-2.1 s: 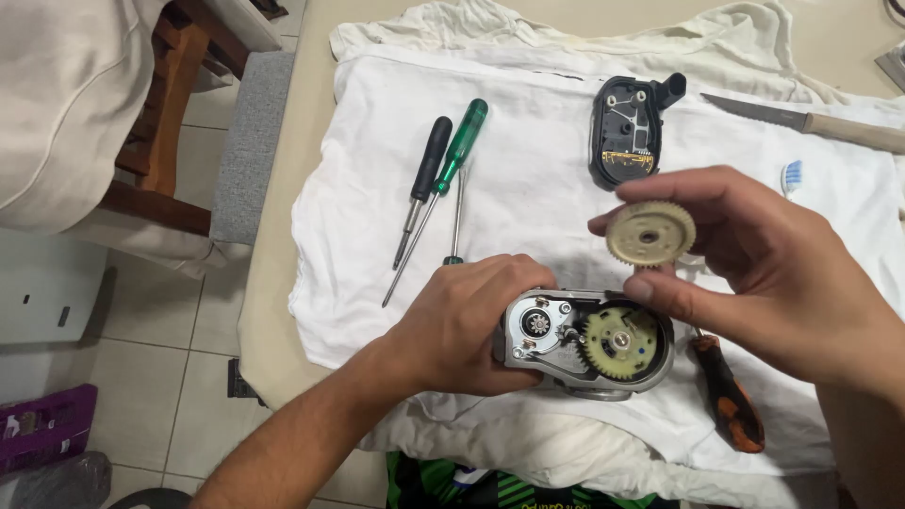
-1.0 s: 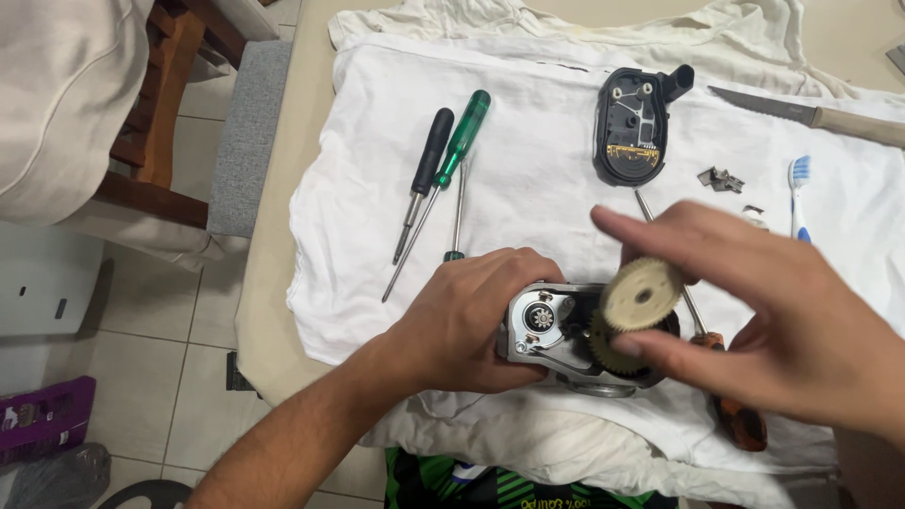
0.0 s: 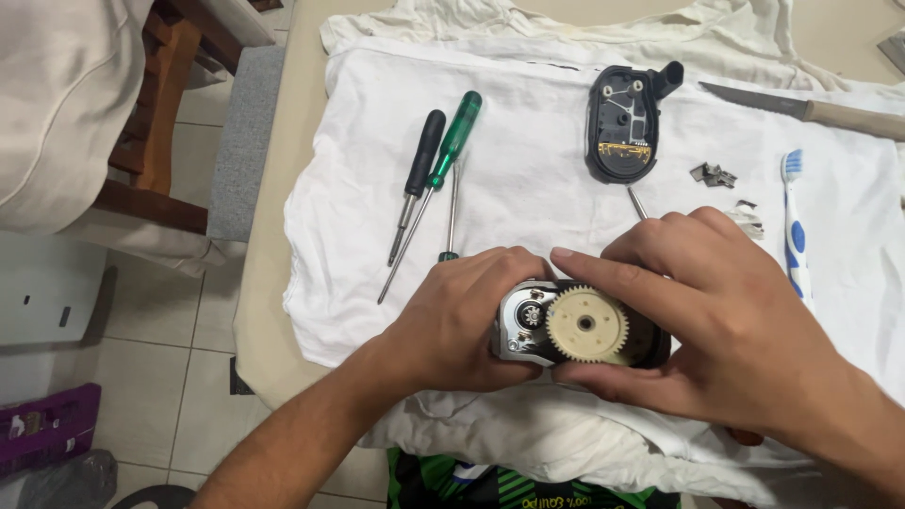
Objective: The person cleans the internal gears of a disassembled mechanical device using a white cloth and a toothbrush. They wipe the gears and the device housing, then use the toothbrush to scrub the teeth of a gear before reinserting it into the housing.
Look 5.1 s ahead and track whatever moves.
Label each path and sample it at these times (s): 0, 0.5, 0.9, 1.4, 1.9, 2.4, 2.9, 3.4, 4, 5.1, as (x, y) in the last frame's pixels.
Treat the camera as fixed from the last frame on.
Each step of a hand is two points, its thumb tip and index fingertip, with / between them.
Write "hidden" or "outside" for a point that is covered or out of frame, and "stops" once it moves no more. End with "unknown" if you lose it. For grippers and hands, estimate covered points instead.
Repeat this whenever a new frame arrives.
cream plastic gear: (585, 324) (583, 330) (582, 329) (620, 311) (622, 299) (588, 326) (585, 325) (583, 331) stops
right hand: (568, 377)/(562, 252) (546, 380)/(574, 268) (553, 384)/(562, 254) (603, 364)/(578, 245) (614, 360)/(621, 253) (585, 392)/(573, 285) (578, 394)/(579, 280) (573, 392)/(577, 285) (569, 383)/(568, 286) (568, 375)/(576, 289)

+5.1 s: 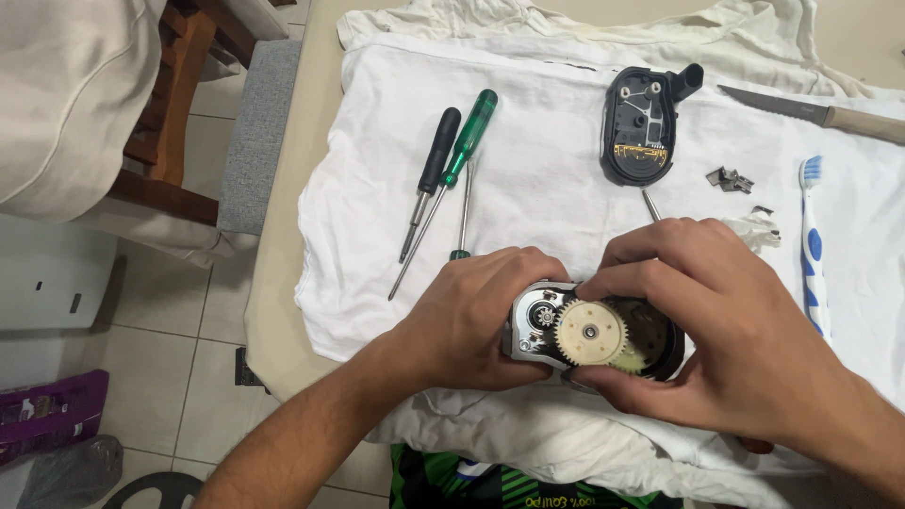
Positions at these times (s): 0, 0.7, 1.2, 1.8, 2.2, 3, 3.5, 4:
metal gear housing: (595, 335) (595, 335) (596, 336) (582, 336) (574, 337) (587, 334) (599, 337) (601, 338)
right hand: (581, 377)/(591, 291) (589, 375)/(584, 293) (593, 378)/(590, 292) (590, 371)/(602, 294) (594, 364)/(604, 295) (588, 360)/(594, 293) (595, 368)/(587, 300) (598, 368)/(588, 300)

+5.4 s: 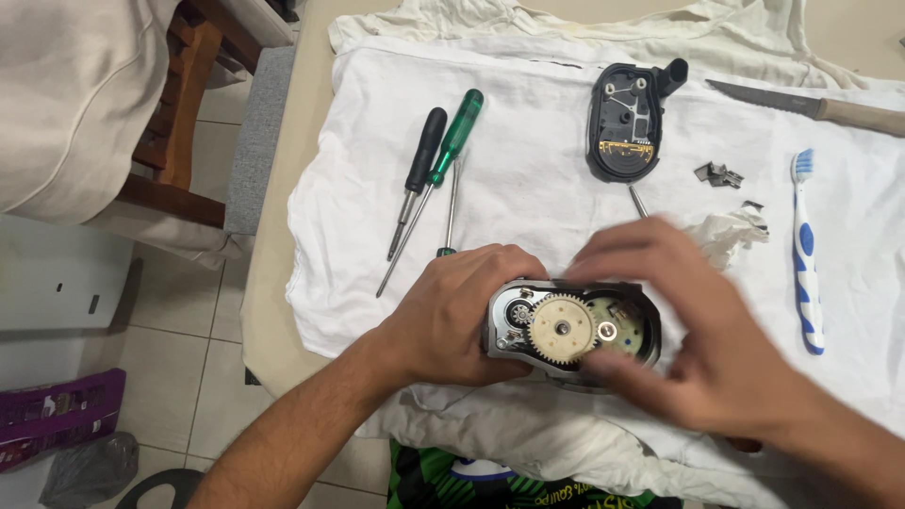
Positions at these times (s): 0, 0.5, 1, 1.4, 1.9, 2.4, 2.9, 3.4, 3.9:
cream plastic gear: (561, 328) (564, 331) (566, 339) (567, 332) (566, 328) (569, 327) (574, 333) (569, 334) (571, 346)
metal gear housing: (573, 331) (575, 338) (576, 342) (574, 335) (574, 335) (578, 335) (583, 340) (578, 341) (578, 354)
crumpled white tissue: (727, 235) (699, 244) (768, 282) (709, 296) (700, 295) (705, 279) (709, 279) (683, 270) (696, 281)
left hand: (551, 361)/(540, 279) (557, 401)/(553, 280) (560, 419)/(559, 289) (565, 400)/(567, 279) (561, 393)/(574, 274) (571, 399)/(590, 278) (575, 400)/(595, 280) (566, 400)/(582, 284) (565, 409)/(591, 293)
right hand: (599, 351)/(585, 272) (721, 266)/(693, 207) (775, 267)/(730, 265) (669, 302)/(658, 290) (658, 308)/(647, 302) (640, 295)/(643, 302) (646, 294)/(643, 301) (612, 290)/(614, 290) (632, 302)/(643, 307)

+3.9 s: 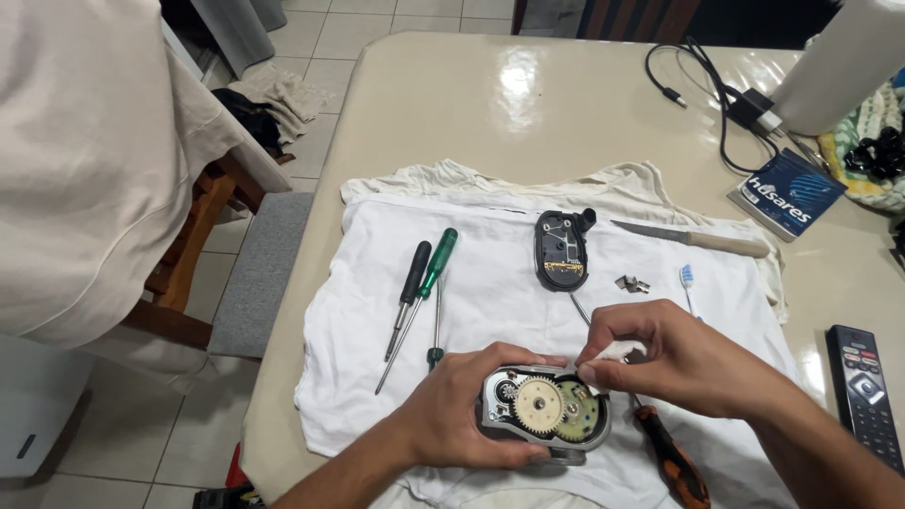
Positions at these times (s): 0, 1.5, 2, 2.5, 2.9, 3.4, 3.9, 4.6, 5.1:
cream plastic gear: (539, 404) (531, 400) (539, 421) (535, 412) (535, 409) (541, 416) stops
crumpled white tissue: (619, 352) (650, 360) (646, 383) (654, 412) (652, 431) (658, 436) hidden hidden hidden
left hand: (540, 455)/(548, 364) (538, 457)/(540, 362) (546, 470)/(543, 378) (541, 464)/(542, 369) (540, 460)/(541, 366) (553, 474)/(543, 370) (560, 478)/(542, 376) stops
right hand: (580, 372)/(589, 377) (614, 372)/(602, 375) (611, 396)/(611, 393) (622, 413)/(598, 399) (621, 423)/(599, 400) (635, 433)/(619, 403) (629, 437)/(604, 400) (656, 456)/(636, 417) (629, 448)/(605, 408)

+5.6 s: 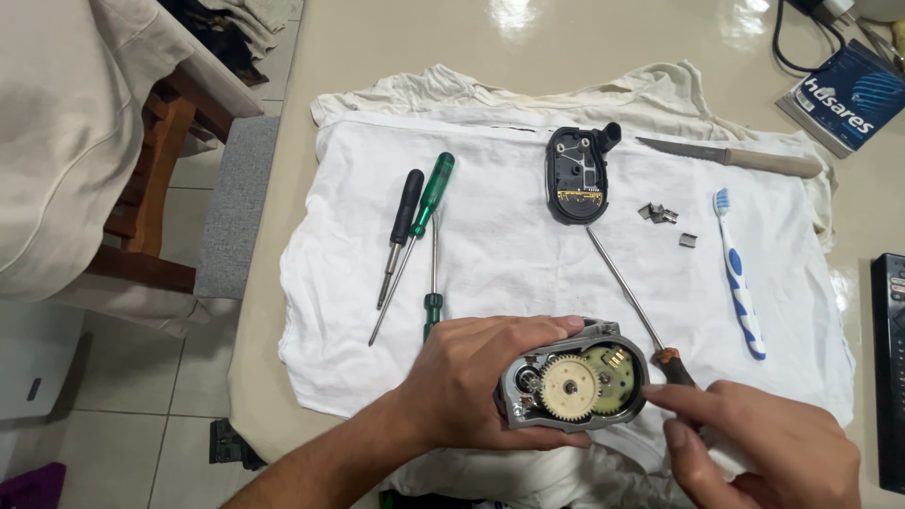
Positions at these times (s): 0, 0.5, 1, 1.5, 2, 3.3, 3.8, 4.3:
crumpled white tissue: (724, 460) (692, 457) (698, 403) (694, 408) (685, 404) (689, 437) (632, 417) (613, 417)
left hand: (586, 445)/(561, 336) (589, 447)/(565, 337) (585, 441)/(566, 346) (580, 432)/(561, 341) (574, 442)/(556, 342) (571, 439)/(556, 339) (567, 427)/(552, 338) (567, 426)/(550, 334)
right hand: (672, 410)/(649, 388) (654, 409)/(622, 374) (647, 408)/(668, 364) (653, 409)/(676, 380) (639, 385)/(656, 383) (654, 417)/(669, 399) (632, 437)/(624, 412) (615, 449)/(606, 418)

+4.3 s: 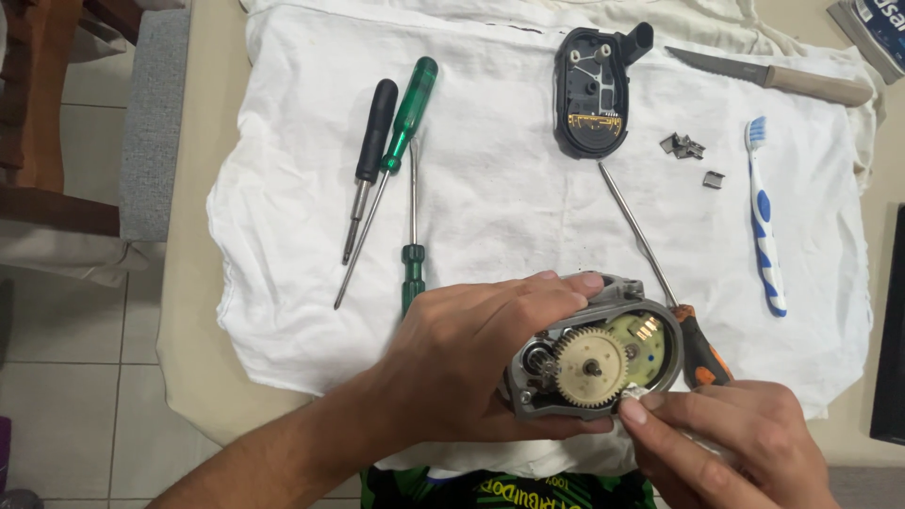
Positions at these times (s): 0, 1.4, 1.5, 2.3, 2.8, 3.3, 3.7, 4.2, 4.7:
cream plastic gear: (591, 366) (593, 368) (587, 361) (588, 367) (585, 371) (590, 371) (597, 364) (605, 370) (680, 364)
crumpled white tissue: (639, 397) (633, 402) (625, 396) (572, 410) (528, 417) (763, 440) (739, 389) (735, 385) (806, 339)
left hand: (601, 425)/(581, 310) (601, 429)/(580, 302) (596, 425)/(577, 298) (576, 420)/(574, 290) (548, 370)/(571, 297) (601, 450)/(578, 296) (609, 453)/(585, 306) (609, 455)/(581, 306) (603, 439)/(579, 296)
right hand: (639, 433)/(632, 400) (649, 457)/(628, 426) (641, 452)/(616, 428) (567, 451)/(554, 437) (529, 482)/(510, 457) (660, 410)/(660, 336) (645, 393)/(583, 321) (639, 403)/(584, 334) (702, 411)/(656, 310)

